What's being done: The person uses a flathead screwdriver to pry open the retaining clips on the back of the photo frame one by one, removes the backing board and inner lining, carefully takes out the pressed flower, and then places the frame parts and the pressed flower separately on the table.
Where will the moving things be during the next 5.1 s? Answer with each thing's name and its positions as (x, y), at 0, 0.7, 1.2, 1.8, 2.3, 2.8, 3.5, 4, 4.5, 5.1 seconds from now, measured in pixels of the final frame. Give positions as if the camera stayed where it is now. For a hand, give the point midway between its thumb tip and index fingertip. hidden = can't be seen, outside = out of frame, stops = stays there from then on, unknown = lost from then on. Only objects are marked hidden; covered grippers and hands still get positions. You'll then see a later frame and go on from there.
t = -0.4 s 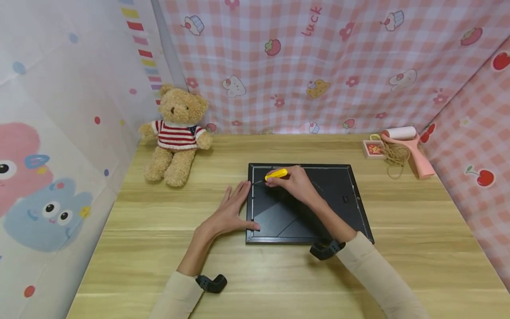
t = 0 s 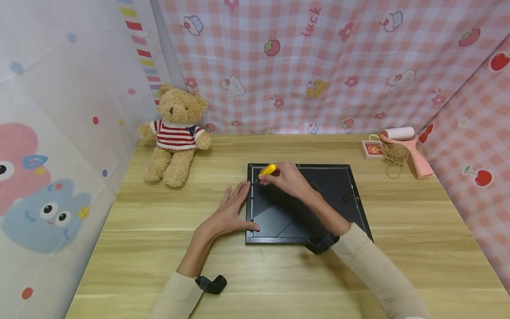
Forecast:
yellow-handled screwdriver: (265, 173) (277, 172) (281, 193) (276, 192) (262, 187) (270, 188) (271, 198) (275, 203) (272, 204) (263, 208)
right hand: (258, 177) (269, 174) (276, 191) (270, 190) (255, 191) (262, 191) (266, 199) (270, 202) (266, 205) (255, 211)

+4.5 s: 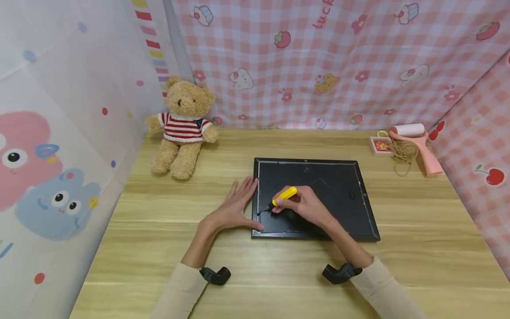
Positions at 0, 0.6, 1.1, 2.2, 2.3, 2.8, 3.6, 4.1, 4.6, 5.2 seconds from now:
yellow-handled screwdriver: (280, 198) (271, 202) (273, 196) (436, 212) (439, 211) (443, 207) (450, 216) stops
black photo frame: (313, 198) (313, 198) (313, 198) (313, 198) (313, 198) (313, 198) (315, 203) (306, 207) (305, 205) (310, 207)
black backing board with stand: (313, 198) (313, 198) (313, 198) (313, 198) (313, 198) (313, 198) (312, 202) (300, 207) stops
left hand: (259, 199) (259, 200) (260, 199) (260, 199) (260, 199) (261, 199) (258, 163) (243, 189) (249, 211) (253, 209)
right hand: (273, 200) (261, 206) (266, 197) (427, 213) (429, 212) (435, 209) (321, 247) (335, 231) (337, 206) (322, 200)

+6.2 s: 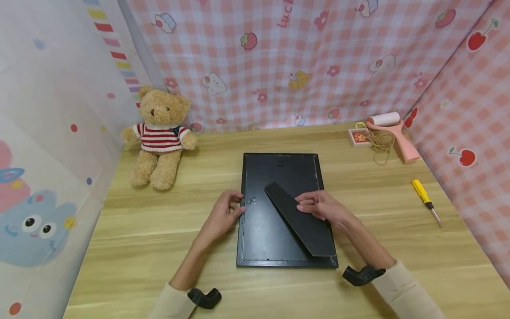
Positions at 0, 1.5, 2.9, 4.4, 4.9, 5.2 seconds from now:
black backing board with stand: (284, 207) (272, 203) (327, 189) (377, 210) stops
left hand: (243, 201) (238, 200) (281, 180) (342, 204) (345, 202) (290, 181)
right hand: (294, 201) (304, 198) (358, 184) (402, 203) (407, 201) (364, 186)

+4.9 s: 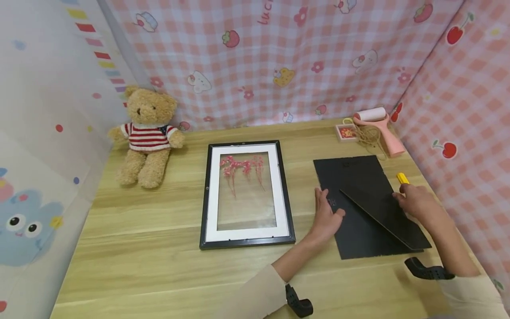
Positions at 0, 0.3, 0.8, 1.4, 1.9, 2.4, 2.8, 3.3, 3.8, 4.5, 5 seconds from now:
pink pressed flower sprig: (258, 167) (258, 167) (258, 167) (258, 167) (260, 168) (258, 167) (275, 157) (317, 139) (323, 132) (318, 131) (318, 131)
left hand: (329, 196) (273, 177) (211, 192) (215, 199) (215, 199) unknown
right hand: (390, 194) (348, 180) (268, 179) (266, 182) (271, 182) (268, 181) (282, 170) (318, 153) (326, 143) (304, 147) (255, 178)

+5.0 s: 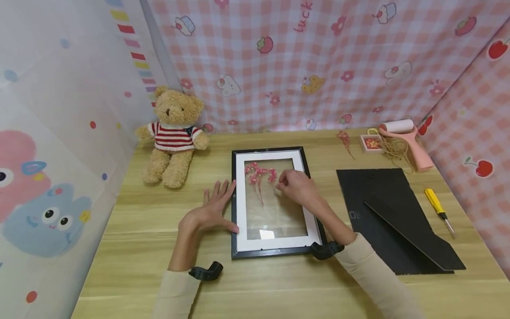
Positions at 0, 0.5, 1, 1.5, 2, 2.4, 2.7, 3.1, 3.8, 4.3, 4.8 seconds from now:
small pink pressed flower sprig: (273, 177) (272, 177) (269, 175) (278, 171) (325, 154) (337, 146) stops
right hand: (277, 184) (277, 187) (279, 186) (286, 179) (326, 164) (339, 158) (342, 156) (337, 155) (259, 196) (256, 201) (265, 190)

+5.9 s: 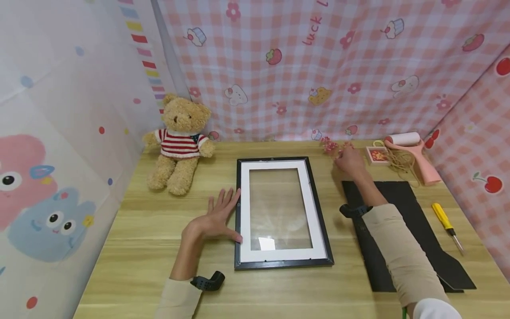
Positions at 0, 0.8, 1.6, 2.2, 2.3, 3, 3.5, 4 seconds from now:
left hand: (241, 210) (240, 195) (243, 196) (241, 195) stops
right hand: (335, 162) (311, 186) (307, 198) (307, 199) (304, 201) (303, 197) (308, 197) (305, 202)

